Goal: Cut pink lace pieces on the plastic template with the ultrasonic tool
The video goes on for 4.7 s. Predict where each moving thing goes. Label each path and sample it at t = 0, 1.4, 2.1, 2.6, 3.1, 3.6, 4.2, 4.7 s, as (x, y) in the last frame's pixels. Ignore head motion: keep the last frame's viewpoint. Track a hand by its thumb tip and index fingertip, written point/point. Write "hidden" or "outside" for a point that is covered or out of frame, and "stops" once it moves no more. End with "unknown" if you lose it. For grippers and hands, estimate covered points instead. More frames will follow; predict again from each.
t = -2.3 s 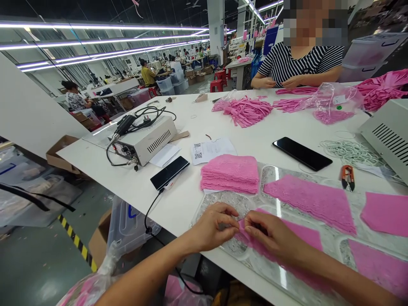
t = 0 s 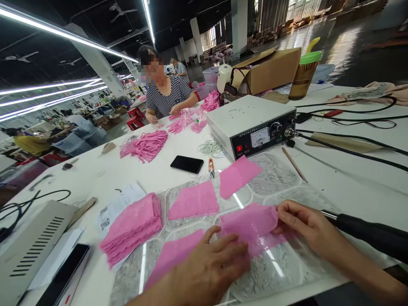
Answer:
sheer pink fabric piece: (251, 224) (257, 221) (253, 225) (259, 226) (251, 226) (253, 222) (258, 224) (259, 224)
left hand: (238, 270)/(249, 264) (235, 235)/(239, 234) (246, 253)/(237, 246) (250, 247)/(243, 244) (227, 208)/(229, 206) (240, 238)/(241, 244) (237, 245)/(239, 253) (237, 252)/(235, 254)
right hand: (276, 210)/(280, 223) (284, 214)/(284, 225) (279, 212)/(281, 222) (285, 215)/(288, 227) (280, 213)/(288, 230) (286, 221)/(291, 232) (303, 227)/(299, 227) (302, 222)/(296, 221)

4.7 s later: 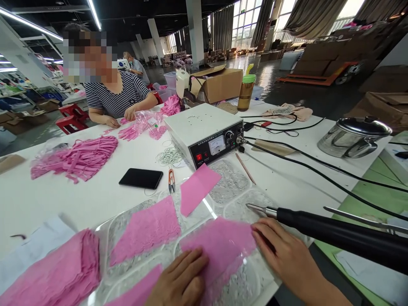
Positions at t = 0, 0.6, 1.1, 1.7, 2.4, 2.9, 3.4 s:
black handheld ultrasonic tool with metal tip: (341, 235) (341, 235) (341, 235) (341, 235) (341, 235) (341, 235) (353, 243)
left hand: (201, 288)/(200, 288) (204, 291)/(201, 286) (204, 298)/(202, 295) outside/(206, 294) outside/(206, 295) outside/(206, 294) (241, 251)/(252, 243)
right hand: (257, 231)/(252, 230) (254, 223)/(255, 229) (257, 224)/(262, 236) (257, 229)/(262, 238) (255, 225)/(258, 235) (256, 227)/(257, 233) (291, 233)/(301, 209)

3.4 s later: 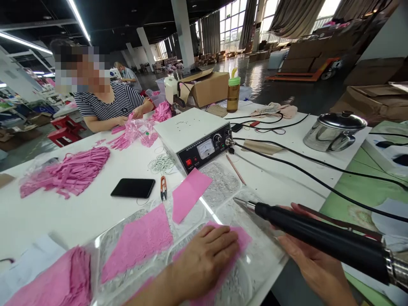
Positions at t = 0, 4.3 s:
left hand: (230, 255)/(241, 246) outside/(203, 305)

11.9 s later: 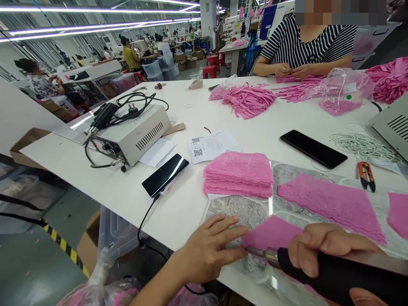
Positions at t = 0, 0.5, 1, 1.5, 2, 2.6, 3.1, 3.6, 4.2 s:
left hand: (227, 250)/(242, 253) (230, 251)/(242, 254) (228, 250)/(243, 253) (248, 249)/(260, 249) (323, 277)/(340, 262) (312, 269)/(341, 267) (317, 272)/(348, 274) (313, 269)/(342, 273) (311, 270)/(346, 274)

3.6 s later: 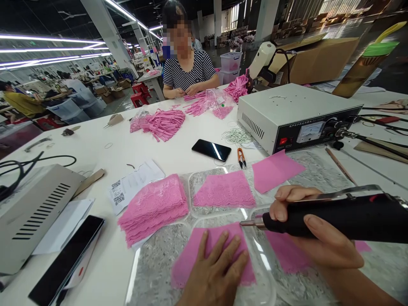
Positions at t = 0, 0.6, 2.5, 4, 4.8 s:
black handheld ultrasonic tool with metal tip: (335, 218) (333, 221) hidden (239, 235) (213, 233)
left hand: (230, 267)/(245, 255) (229, 269)/(246, 254) (239, 302)/(238, 274) (194, 302)/(195, 276) outside/(186, 292)
right hand: (309, 214)/(296, 201) (296, 212)/(291, 208) unknown

